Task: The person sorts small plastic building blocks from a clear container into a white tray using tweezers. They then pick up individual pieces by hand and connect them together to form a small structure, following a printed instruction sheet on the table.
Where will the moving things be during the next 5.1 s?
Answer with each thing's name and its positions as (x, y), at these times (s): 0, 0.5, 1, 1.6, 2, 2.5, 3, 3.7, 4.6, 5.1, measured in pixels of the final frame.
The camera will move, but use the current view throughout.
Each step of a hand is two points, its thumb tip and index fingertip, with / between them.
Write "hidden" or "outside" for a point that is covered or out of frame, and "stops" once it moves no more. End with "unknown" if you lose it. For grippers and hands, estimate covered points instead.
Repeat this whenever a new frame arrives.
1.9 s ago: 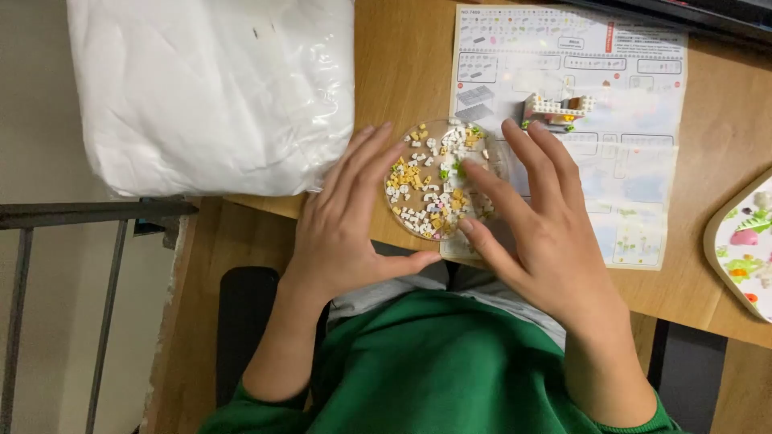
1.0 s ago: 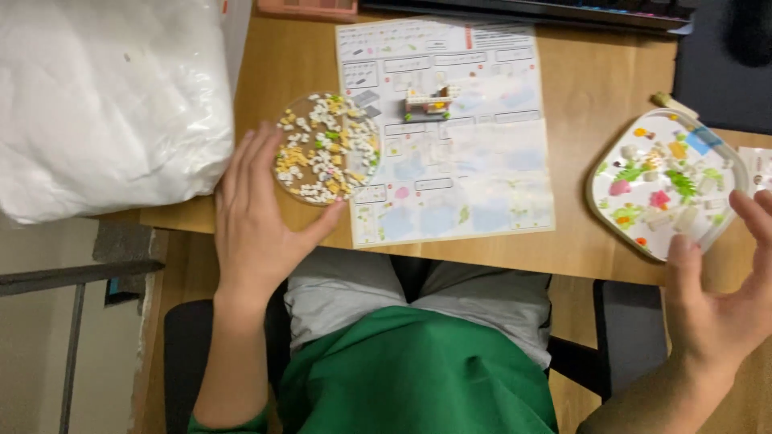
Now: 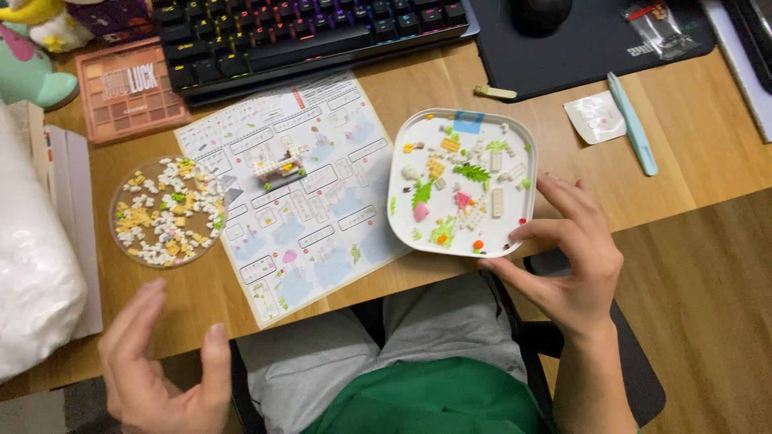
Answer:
white square tray of blocks: (462, 183) (308, 271) (302, 278) (303, 282) (312, 278) (301, 320) (288, 316) (277, 296) (287, 283) (288, 287)
small white rectangular brick: hidden (289, 254) (289, 254) (285, 262) (282, 267) (333, 229) (351, 213) (342, 212) stops
left hand: (208, 321)/(156, 298) (212, 316)/(264, 253) (211, 319)/(260, 254) (211, 318)/(271, 255) (211, 319)/(268, 254) (206, 364)/(255, 300) (217, 351)/(206, 310) (317, 364)/(162, 294) (316, 351)/(206, 265) (300, 358)/(203, 284)
right hand: (483, 259)/(521, 236) (359, 339)/(373, 293) (343, 338)/(352, 279) (306, 369)/(280, 286) (293, 262)/(284, 255) (335, 225)/(344, 220) (353, 218)/(360, 200) (343, 296)/(329, 277) (315, 300)/(314, 291) (320, 303)/(308, 293)

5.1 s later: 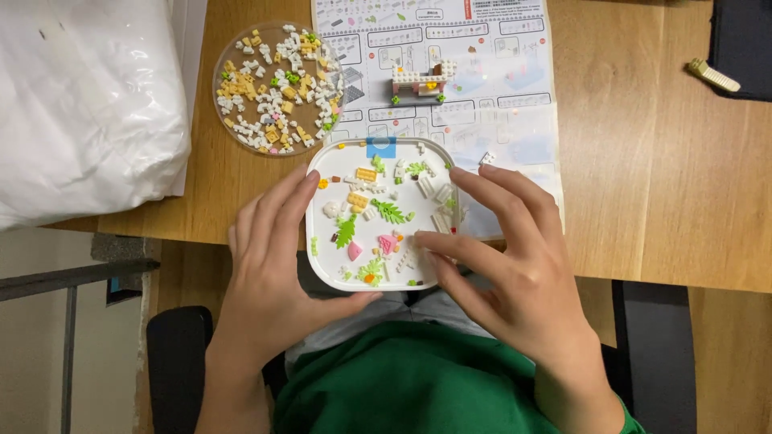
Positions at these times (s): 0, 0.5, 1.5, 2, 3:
white square tray of blocks: (382, 215) (376, 251) (380, 248) (378, 248) (386, 240)
long thin white studded plate: hidden hidden (400, 281) (477, 231) (520, 139)
left hand: (379, 294)/(313, 180) (377, 328)/(316, 222) (383, 323)/(323, 220) (380, 323)/(320, 222) (382, 316)/(325, 208)
right hand: (434, 252)/(425, 237) (435, 268)/(428, 257) (422, 280)/(429, 267) (499, 234)/(509, 232) (591, 154)/(587, 149)

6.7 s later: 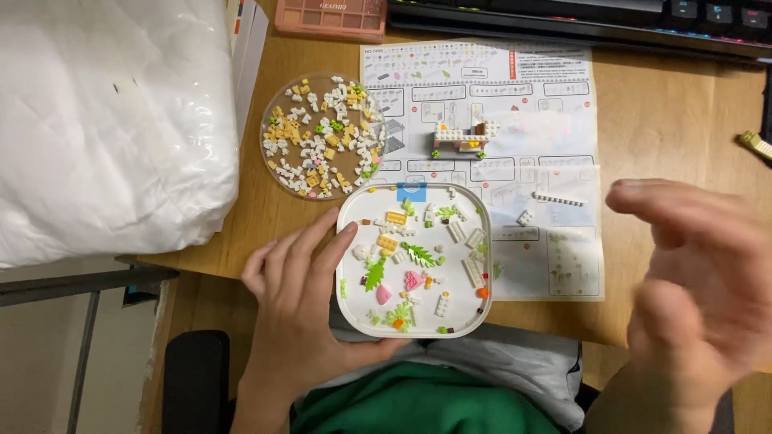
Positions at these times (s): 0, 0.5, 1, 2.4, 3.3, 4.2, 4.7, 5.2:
left hand: (412, 340)/(350, 233) (411, 336)/(349, 231) (413, 334)/(351, 230) (414, 331)/(383, 244) (410, 334)/(379, 245) (412, 338)/(349, 229) (411, 333)/(348, 227) (419, 331)/(358, 227)

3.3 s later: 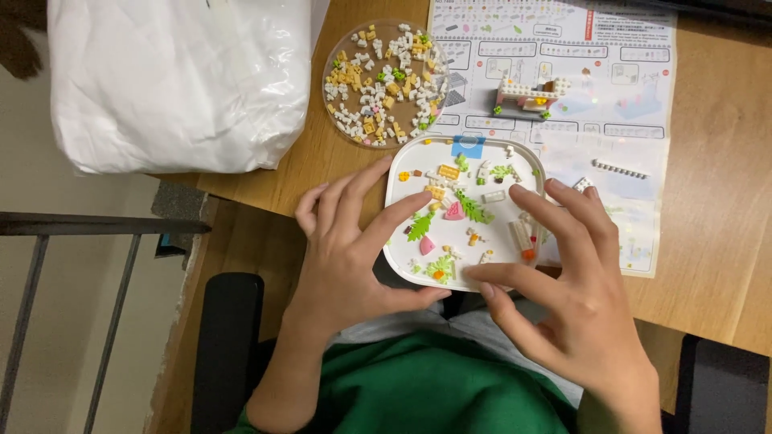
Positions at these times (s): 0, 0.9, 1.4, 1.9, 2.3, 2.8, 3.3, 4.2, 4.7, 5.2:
tiny white block: hidden hidden hidden hidden hidden (467, 189) (480, 189) (539, 174) (625, 130) (620, 131)
left hand: (448, 288)/(428, 197) (450, 292)/(402, 177) (448, 289)/(401, 174) (456, 288)/(411, 175) (454, 294)/(407, 179) stops
right hand: (485, 282)/(472, 272) (505, 234)/(508, 180) (479, 193)/(489, 183) (484, 194)/(505, 195) (497, 203)/(520, 196) (471, 188)/(491, 191) (485, 184)/(501, 181) (549, 169)/(550, 186) (623, 133)/(652, 141) (620, 135)/(646, 142)

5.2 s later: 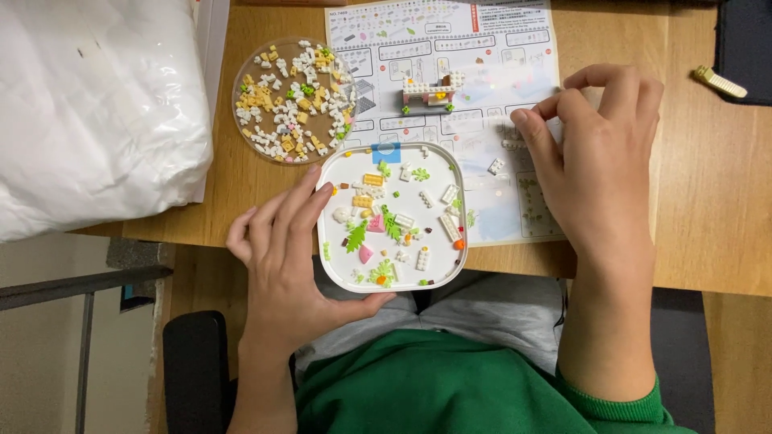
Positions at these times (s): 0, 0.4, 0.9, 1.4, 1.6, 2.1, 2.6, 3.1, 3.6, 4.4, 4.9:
tiny white block: (519, 113) (528, 115) (505, 145) stops
left hand: (396, 295)/(326, 192) (398, 293)/(326, 194) (396, 297)/(324, 196) (395, 299)/(324, 195) (395, 298)/(324, 194) (398, 297)/(331, 194) (395, 295)/(333, 195) (397, 298)/(340, 214) (396, 299)/(348, 208) (396, 300)/(330, 216) (392, 308)/(327, 214)
right hand: (519, 117)/(543, 120) (535, 115)/(541, 121) (500, 186)/(462, 179) (497, 233)/(455, 236) (486, 251)/(446, 228) (433, 271)/(409, 225) (406, 274)/(384, 230) (443, 234)/(433, 193) (439, 246)/(421, 213) (527, 222)/(501, 212) (530, 222)/(500, 216)

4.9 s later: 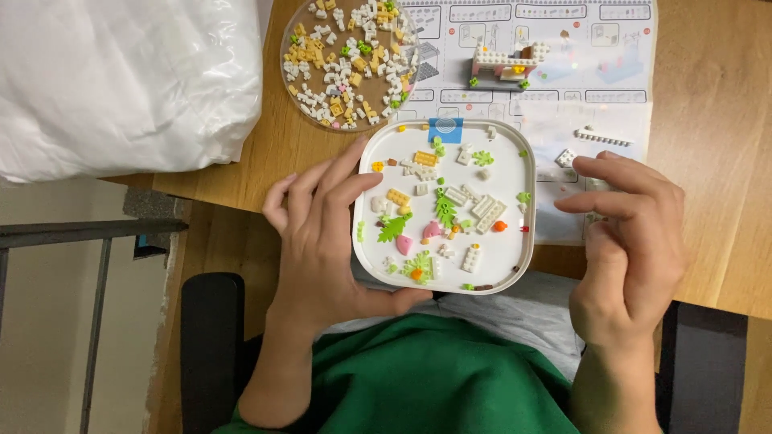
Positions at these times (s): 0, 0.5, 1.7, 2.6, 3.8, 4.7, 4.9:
white square tray of blocks: (443, 205) (445, 206) (447, 207) (446, 211) (435, 218) (747, 179) (750, 178)
left hand: (434, 295)/(373, 184) (435, 286)/(375, 188) (433, 289)/(374, 197) (431, 294)/(405, 207) (418, 291)/(385, 192) (701, 266)/(680, 127) (715, 266)/(685, 131)
right hand: (602, 220)/(567, 210) (579, 235)/(523, 222) (558, 246)/(510, 230) (547, 243)/(503, 215) outside outside outside

